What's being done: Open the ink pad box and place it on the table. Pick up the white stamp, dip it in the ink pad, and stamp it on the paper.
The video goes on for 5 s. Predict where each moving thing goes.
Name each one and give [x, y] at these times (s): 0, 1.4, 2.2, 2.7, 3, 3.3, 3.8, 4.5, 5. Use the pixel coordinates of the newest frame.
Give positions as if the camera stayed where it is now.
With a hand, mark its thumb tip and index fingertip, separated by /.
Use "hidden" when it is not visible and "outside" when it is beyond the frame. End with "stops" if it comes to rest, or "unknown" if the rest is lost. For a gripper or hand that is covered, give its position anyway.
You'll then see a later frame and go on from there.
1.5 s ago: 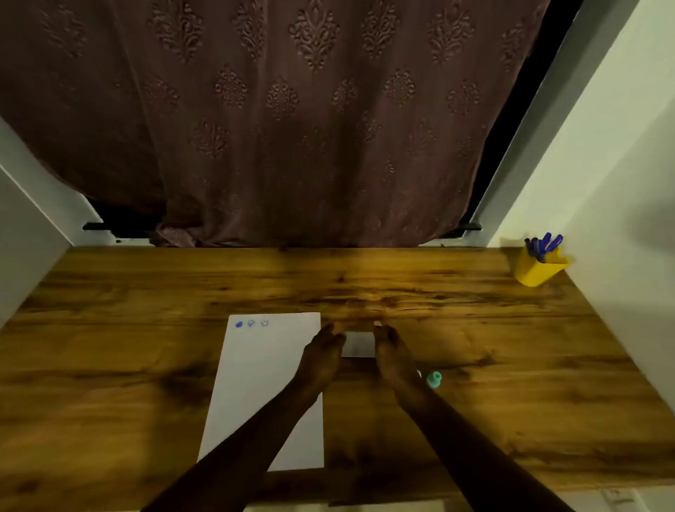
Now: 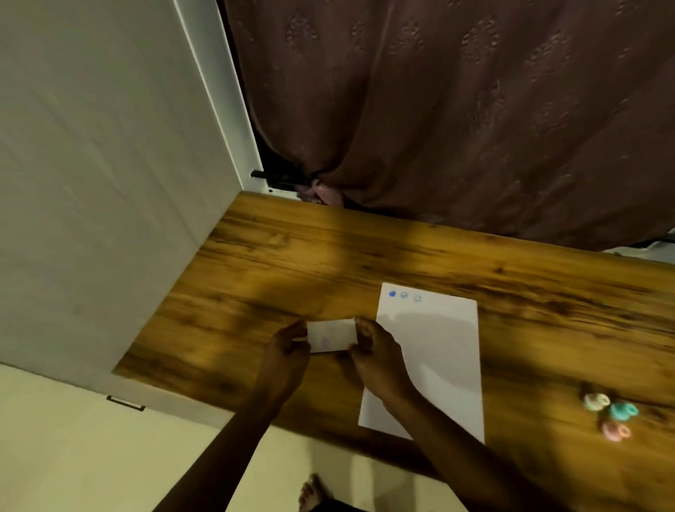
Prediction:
ink pad box with white lid: [331, 336] [325, 351] [321, 341] [320, 342] [316, 336] stops
white stamp: [596, 402] [596, 402] [596, 402] [596, 402] [596, 402] [596, 402] [579, 385] [552, 357] [453, 345]
left hand: [302, 347]/[309, 329] [311, 358]/[318, 337] [306, 317]/[314, 305] [314, 316]/[318, 297] [362, 322]/[366, 305] [442, 344]/[443, 325] [538, 388]/[538, 372] [534, 374]/[534, 345] [449, 352]/[462, 333]
right hand: [350, 344]/[354, 318] [329, 356]/[346, 327] [343, 341]/[339, 337] [340, 355]/[347, 332] [385, 342]/[394, 323] [470, 348]/[477, 330] [597, 399]/[596, 371] [564, 353]/[558, 356] [460, 324]/[455, 360]

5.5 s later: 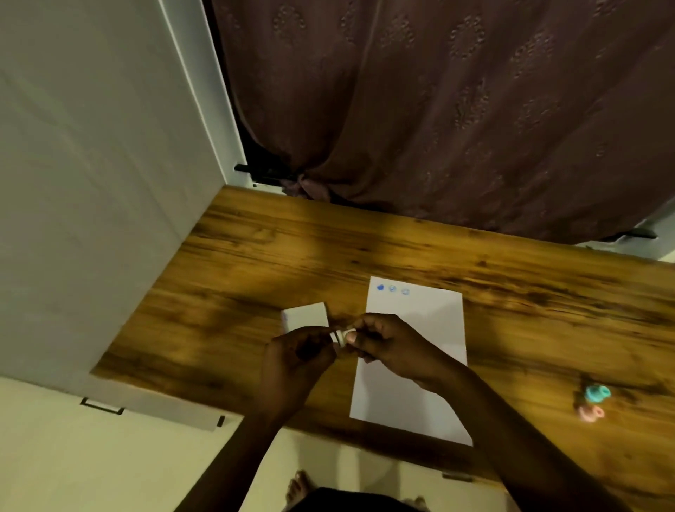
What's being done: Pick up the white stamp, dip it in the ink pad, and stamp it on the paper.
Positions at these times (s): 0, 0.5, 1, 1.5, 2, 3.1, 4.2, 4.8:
white stamp: [346, 337] [326, 343] [324, 349] [329, 343] [389, 293] [383, 297] [448, 357] [492, 372]
white stamp cap: [333, 338] [266, 349] [267, 345] [296, 337] [303, 344] [302, 341] [442, 352] [502, 371]
left hand: [337, 346]/[336, 336] [267, 357]/[269, 348] [267, 355]/[269, 348] [295, 341]/[295, 331] [304, 353]/[303, 335] [302, 348]/[300, 333] [439, 362]/[447, 341] [500, 381]/[512, 362]
right hand: [348, 333]/[344, 339] [321, 346]/[322, 334] [322, 355]/[321, 343] [324, 343]/[323, 330] [382, 294]/[388, 289] [378, 300]/[383, 293] [460, 361]/[452, 350] [520, 374]/[509, 378]

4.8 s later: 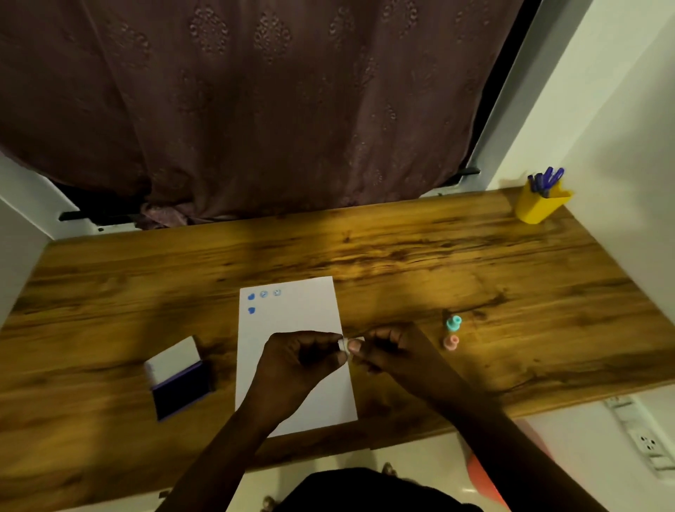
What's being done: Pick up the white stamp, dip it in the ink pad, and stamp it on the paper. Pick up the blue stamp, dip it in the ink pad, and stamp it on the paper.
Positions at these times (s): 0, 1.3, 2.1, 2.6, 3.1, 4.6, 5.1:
white stamp: [351, 344] [396, 300] stops
blue stamp: [454, 323] [454, 323] [404, 311] [303, 345] [222, 361] [189, 374] [260, 301]
blue stamp cap: hidden hidden hidden [292, 346] [201, 370] [98, 409] [130, 398]
left hand: [343, 356]/[346, 334] [356, 352]/[359, 344] [356, 344]/[352, 323] [290, 358]/[289, 335] [204, 383]/[196, 364] [103, 417]/[100, 399] [131, 410]/[132, 393]
right hand: [354, 343]/[351, 349] [428, 302]/[437, 285] [407, 293]/[414, 314] [299, 327]/[302, 342] [219, 364]/[215, 352] [186, 383]/[189, 362] [256, 306]/[266, 296]

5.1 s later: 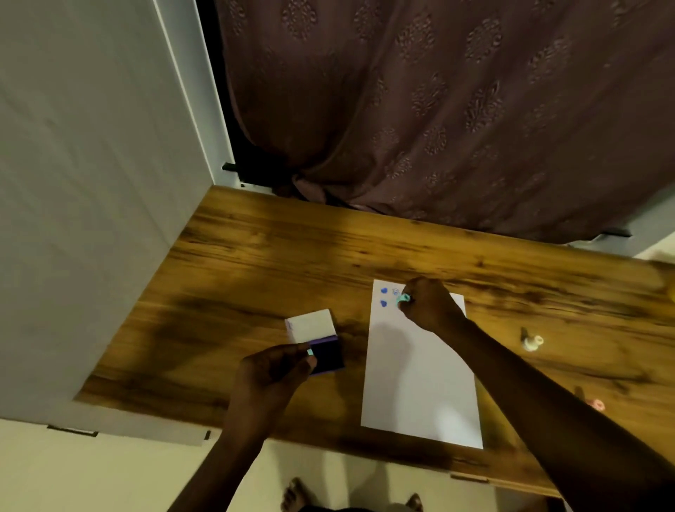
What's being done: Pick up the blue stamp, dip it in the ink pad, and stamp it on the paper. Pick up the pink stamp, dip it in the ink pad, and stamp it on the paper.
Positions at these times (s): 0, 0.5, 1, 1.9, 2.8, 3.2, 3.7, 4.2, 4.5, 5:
blue stamp: [403, 299] [399, 300] [396, 302] [439, 301] [536, 375] [573, 374] [559, 347] [553, 348] stops
pink stamp: [596, 405] [596, 405] [596, 405] [596, 405] [596, 405] [596, 405] [596, 405] [596, 405] [592, 399] [584, 386]
blue stamp cap: [310, 353] [310, 352] [316, 344] [376, 350] [528, 372] hidden hidden hidden hidden hidden
left hand: [311, 364]/[311, 348] [311, 364]/[309, 348] [318, 356]/[313, 339] [378, 361]/[379, 347] [523, 384]/[542, 362] [546, 390]/[552, 364] [516, 395]/[520, 378] [514, 395]/[517, 380] [514, 395]/[516, 382] [517, 389]/[527, 377]
right hand: [398, 303]/[406, 296] [393, 301]/[401, 294] [395, 304]/[399, 294] [438, 304]/[435, 298] [543, 379]/[532, 377] [577, 377]/[574, 373] [562, 354]/[557, 335] [565, 359]/[567, 332] [581, 396]/[590, 379] [579, 379]/[583, 390]

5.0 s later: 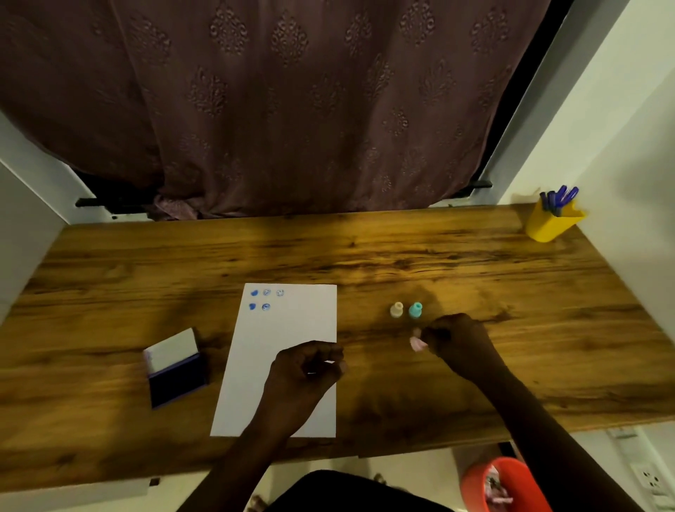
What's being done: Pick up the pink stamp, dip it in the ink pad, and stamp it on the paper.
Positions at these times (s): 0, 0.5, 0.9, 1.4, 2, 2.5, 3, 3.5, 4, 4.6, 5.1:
pink stamp: [418, 342] [310, 354] [251, 370] [189, 379] [154, 388] [169, 389] [159, 390] [234, 311] [279, 300] [281, 302] [279, 292]
pink stamp cap: hidden hidden [245, 370] [159, 403] [92, 434] [95, 429] [106, 409] [151, 402] [171, 398] [163, 397] [169, 392]
left hand: [345, 364]/[345, 351] [306, 362]/[303, 340] [250, 378]/[251, 362] [161, 412]/[156, 393] [98, 439]/[96, 428] [104, 433]/[97, 423] [114, 417]/[111, 406] [152, 416]/[148, 390] [176, 413]/[168, 396] [171, 406]/[160, 384] [174, 406]/[168, 387]
right hand: [418, 336]/[418, 346] [307, 334]/[306, 352] [252, 356]/[252, 368] [186, 382]/[185, 369] [148, 393]/[156, 376] [175, 398]/[175, 376] [166, 394]/[163, 390] [223, 315]/[232, 310] [273, 300]/[281, 298] [275, 304]/[284, 297] [271, 293]/[282, 288]

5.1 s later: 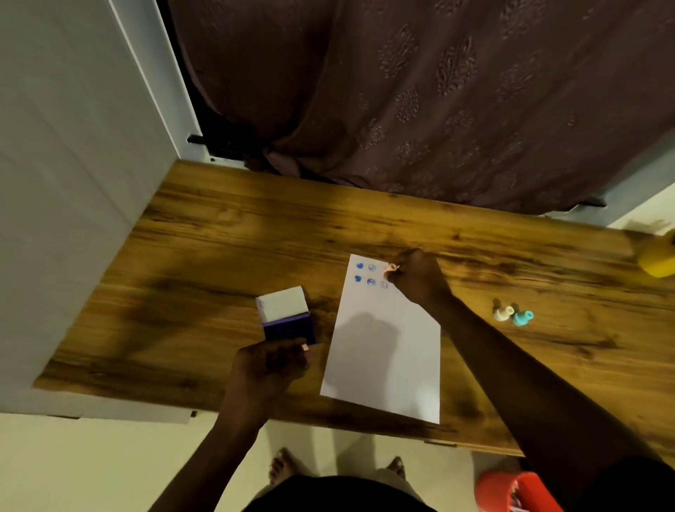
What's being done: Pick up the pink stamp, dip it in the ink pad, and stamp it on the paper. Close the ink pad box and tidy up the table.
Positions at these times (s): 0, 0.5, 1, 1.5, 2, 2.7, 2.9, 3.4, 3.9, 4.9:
pink stamp: [390, 270] [415, 329] [466, 351] [493, 361] [550, 337] [541, 322] stops
pink stamp cap: [305, 346] [383, 342] [463, 348] [501, 361] hidden hidden hidden hidden hidden hidden
left hand: [309, 361]/[303, 341] [387, 356]/[389, 332] [462, 362]/[473, 332] [498, 371]/[507, 346] [520, 361]/[522, 332] [512, 369]/[518, 352] [507, 366]/[517, 346] [444, 349]/[448, 330] [318, 347]/[319, 339] [259, 329]/[264, 323]
right hand: [387, 270]/[395, 267] [420, 338]/[414, 323] [476, 357]/[469, 341] [523, 358]/[501, 364] [559, 337]/[562, 341] [553, 328]/[549, 321] [554, 328]/[552, 315] [512, 309]/[509, 298] [370, 309]/[368, 302] [303, 303]/[308, 293]

